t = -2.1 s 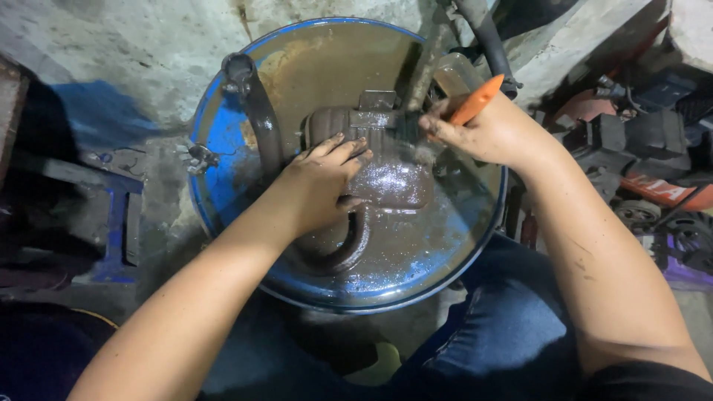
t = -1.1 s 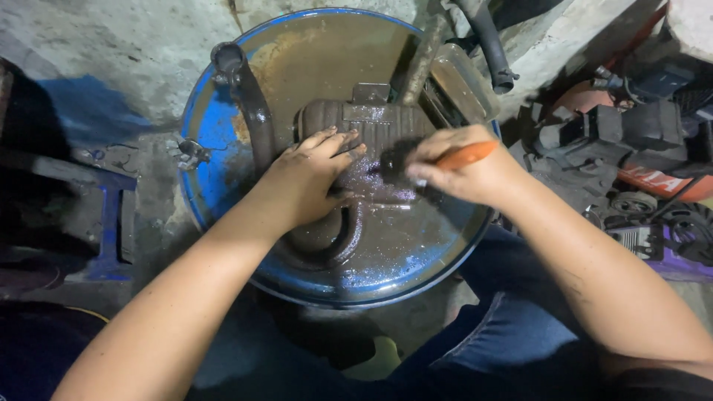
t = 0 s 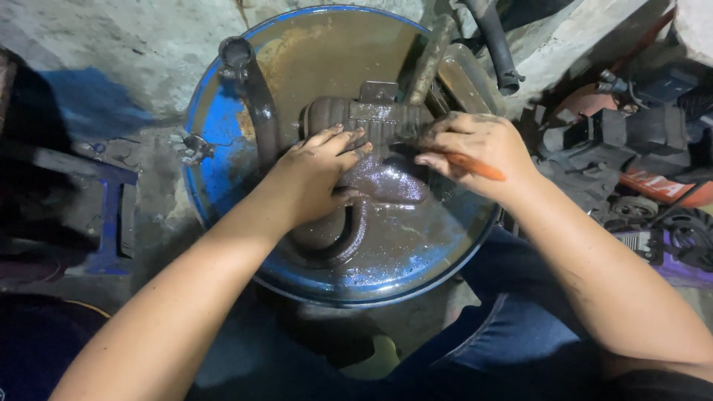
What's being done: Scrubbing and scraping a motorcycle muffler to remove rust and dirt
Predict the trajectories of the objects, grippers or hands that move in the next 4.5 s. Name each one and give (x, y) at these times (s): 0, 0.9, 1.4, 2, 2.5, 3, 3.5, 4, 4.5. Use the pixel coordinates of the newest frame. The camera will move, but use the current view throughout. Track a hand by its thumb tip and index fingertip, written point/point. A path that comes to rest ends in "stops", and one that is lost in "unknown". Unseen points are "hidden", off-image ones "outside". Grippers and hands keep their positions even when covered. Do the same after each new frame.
orange-handled brush: (448, 157) (455, 185) (449, 179) (418, 205) (476, 139) (449, 160) (421, 157) (375, 223) (346, 179)
left hand: (354, 197)/(364, 156) (351, 198)/(365, 153) (352, 197)/(366, 152) (352, 196)/(364, 153) (355, 207)/(369, 172) (331, 186)/(334, 169) (269, 97)/(257, 58) (255, 94)/(232, 55) (234, 100)/(226, 81)
right hand: (423, 158)/(427, 151) (427, 191)/(423, 192) (418, 187)/(417, 189) (391, 203)/(401, 189) (451, 143)/(448, 150) (423, 158)/(433, 154) (389, 165)/(389, 144) (343, 235)/(354, 219) (321, 168)/(331, 160)

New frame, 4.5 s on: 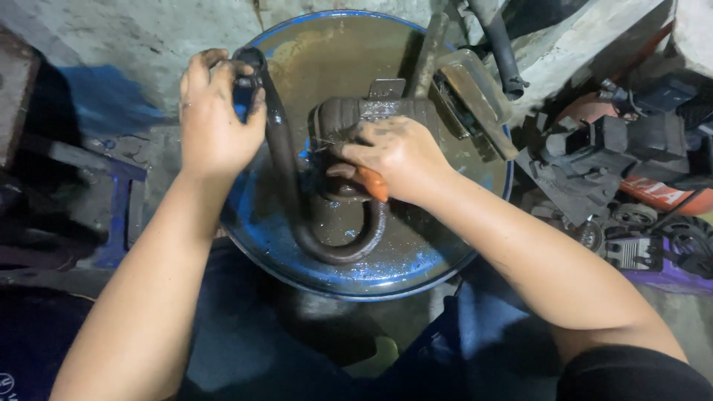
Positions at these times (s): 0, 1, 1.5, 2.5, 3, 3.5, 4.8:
orange-handled brush: (361, 173) (517, 66) (507, 83) (509, 91) (508, 90) (505, 92) (506, 99)
left hand: (254, 94)/(248, 76) (258, 108)/(240, 110) (257, 104)/(238, 107) (256, 103)/(237, 106) (257, 102)/(238, 103) (255, 104)/(233, 85) (211, 113)/(194, 71)
right hand: (336, 161)/(346, 154) (502, 46)/(499, 74) (483, 77)/(493, 81) (481, 91)/(487, 91) (480, 91)/(484, 90) (479, 93)/(484, 91) (484, 100)/(484, 93)

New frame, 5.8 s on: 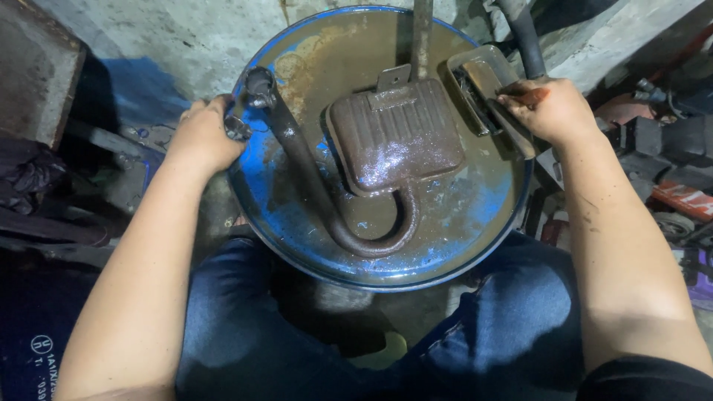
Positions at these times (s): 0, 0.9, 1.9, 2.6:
orange-handled brush: (528, 98) (525, 100) (534, 85) (426, 117)
small metal engine part: (236, 128) (238, 117) (244, 107) hidden
left hand: (246, 143)/(226, 101) (251, 132)/(223, 71) (263, 124)/(231, 74) (234, 104)/(237, 44)
right hand: (505, 100)/(505, 93) (507, 103)/(506, 92) (513, 80)/(511, 72) (398, 122)/(393, 119)

